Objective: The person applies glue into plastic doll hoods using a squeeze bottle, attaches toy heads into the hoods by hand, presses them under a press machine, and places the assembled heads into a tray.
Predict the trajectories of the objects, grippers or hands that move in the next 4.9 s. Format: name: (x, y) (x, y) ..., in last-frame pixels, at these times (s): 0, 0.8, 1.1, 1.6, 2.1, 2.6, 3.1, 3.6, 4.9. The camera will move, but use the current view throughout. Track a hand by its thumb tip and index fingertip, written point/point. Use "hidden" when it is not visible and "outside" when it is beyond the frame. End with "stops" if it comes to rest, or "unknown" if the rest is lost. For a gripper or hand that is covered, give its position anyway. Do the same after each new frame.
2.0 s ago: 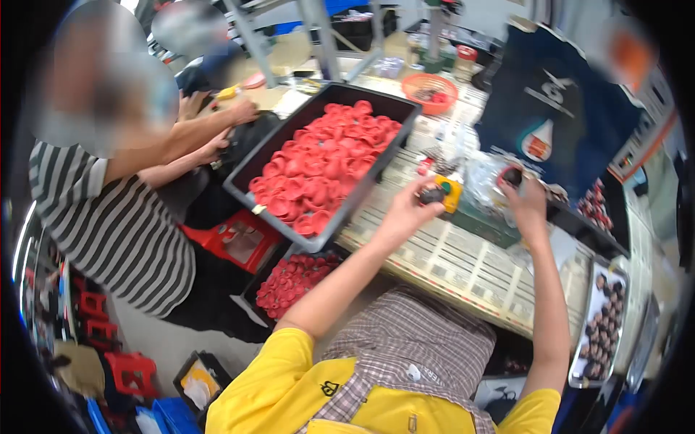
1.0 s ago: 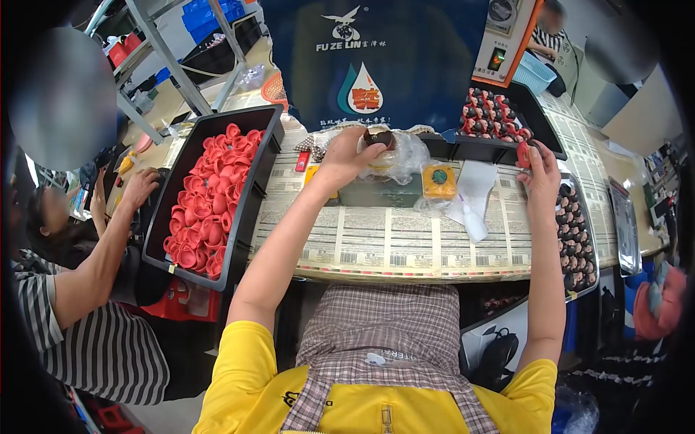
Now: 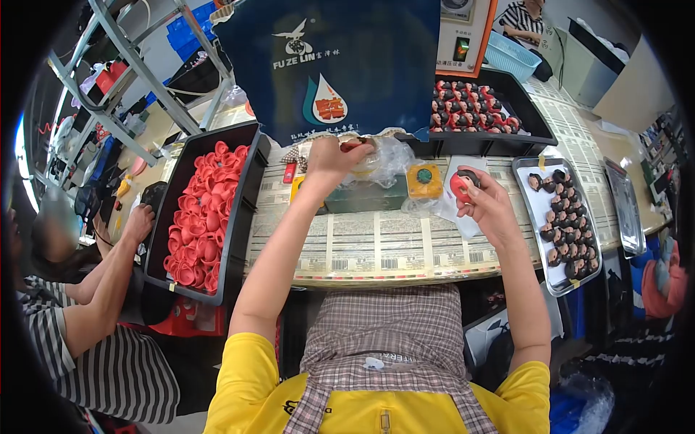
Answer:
doll head with red hood: (465, 186) (476, 189) (478, 188) (470, 187) (509, 176) (543, 112) (509, 105) (507, 112) hidden
left hand: (366, 149)/(352, 154) (359, 148)/(357, 145) (359, 148)/(353, 146) (356, 150)/(356, 143) (366, 239)/(406, 214) (351, 276)/(361, 257) (352, 261)/(360, 243) (356, 265)/(366, 247) (198, 221)/(199, 214)
right hand: (470, 186)/(462, 171) (479, 189)/(474, 174) (480, 189)/(476, 174) (471, 193)/(472, 172) (509, 180)/(511, 161) (539, 106)/(550, 106) (503, 107)/(511, 107) (506, 109)/(513, 109) (459, 218)/(462, 193)

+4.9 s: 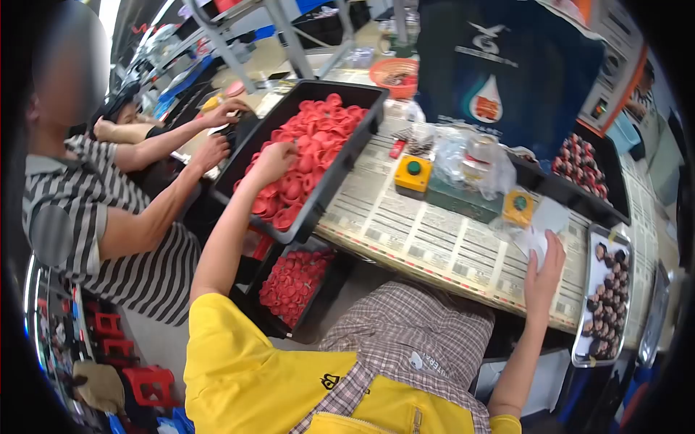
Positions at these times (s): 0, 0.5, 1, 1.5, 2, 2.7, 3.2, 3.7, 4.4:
red plastic doll hood: hidden hidden (379, 242) (482, 266) (474, 247) (468, 238) (470, 239) (473, 241) (474, 244)
white glue squeeze bottle: (536, 247) (542, 257) (548, 269) (554, 282) (515, 285) (495, 276) stops
left hand: (292, 158)/(294, 152) (297, 157)/(296, 151) (383, 241)/(394, 225) (487, 262)/(494, 254) (463, 235)/(481, 232) (454, 226)/(473, 222) (457, 227)/(476, 223) (462, 229)/(480, 225) (463, 231)/(480, 229)
right hand: (537, 254)/(549, 232) (530, 264)/(545, 250) (540, 274)/(555, 263) (546, 287)/(566, 273) (509, 296)/(522, 274) (493, 289)/(507, 266) (493, 284)/(506, 258) (496, 286)/(509, 261) (499, 289)/(510, 262)

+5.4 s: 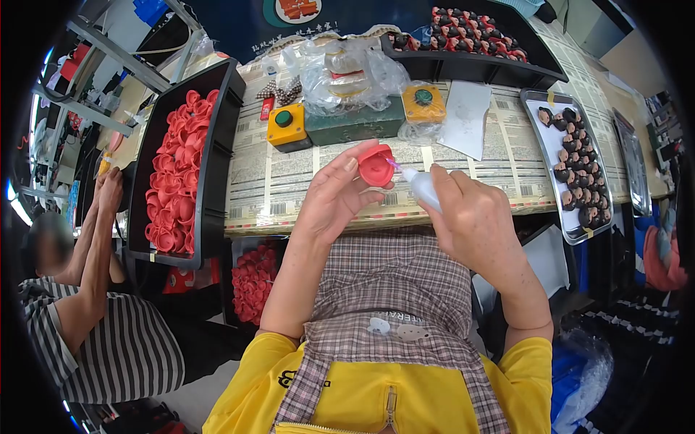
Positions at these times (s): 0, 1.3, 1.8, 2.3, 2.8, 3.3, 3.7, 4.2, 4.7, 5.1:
red plastic doll hood: (376, 166) (375, 160) (396, 154) (413, 160) (399, 178) (388, 179) (394, 181) (405, 185) (407, 192) (411, 185)
black-haired doll head: (569, 200) (569, 200) (569, 200) (562, 173) (443, 178) (406, 187) (410, 188) (419, 191) (421, 197) (425, 189)
white glue squeeze bottle: (425, 188) (430, 196) (474, 148) (479, 155) stops
left hand: (353, 158)/(374, 142) (351, 156)/(371, 138) (363, 149)/(382, 136) (381, 155)/(398, 141) (378, 175)/(393, 154) (383, 186)/(393, 162) (391, 197)/(397, 165) (403, 202)/(405, 167) (403, 210)/(408, 173) (411, 201)/(410, 167)
right hand: (432, 204)/(438, 175) (438, 205)/(446, 190) (475, 164)/(497, 140) (560, 170)/(567, 157) (443, 195)/(458, 164) (404, 203)/(415, 172) (410, 204)/(418, 174) (417, 209)/(426, 177) (423, 214)/(429, 183) (421, 206)/(436, 172)

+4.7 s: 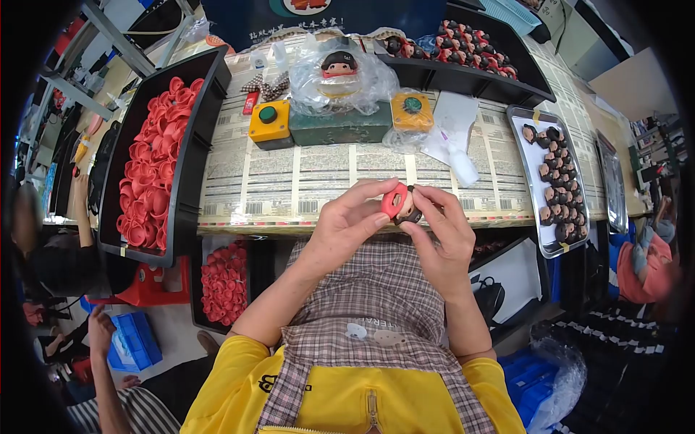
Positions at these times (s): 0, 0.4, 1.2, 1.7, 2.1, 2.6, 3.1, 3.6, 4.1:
doll head with red hood: (339, 65) (339, 65) (339, 65) (343, 61) (459, 69) (527, 75) (523, 80) hidden hidden
red plastic doll hood: (394, 201) (399, 193) (320, 135) (304, 67) (348, 69) (341, 70) (334, 70) (326, 71) (326, 71)
black-haired doll head: (407, 206) (412, 198) (324, 122) (301, 54) (345, 59) (340, 59) (334, 59) (329, 60) hidden
left hand: (387, 218)/(395, 181) (397, 210)/(397, 175) (325, 135)/(324, 102) (306, 69)/(296, 54) (342, 71)/(331, 60) (320, 92)/(315, 96) (318, 105)/(315, 107) (317, 119)/(303, 77) unknown
right hand: (407, 223)/(416, 192) (405, 215)/(424, 182) (355, 95)/(365, 60) (338, 74)/(355, 51) (456, 81)/(480, 49) (526, 74)/(528, 68) (530, 83)/(526, 79) (421, 125)/(410, 99) (657, 206)/(674, 142)

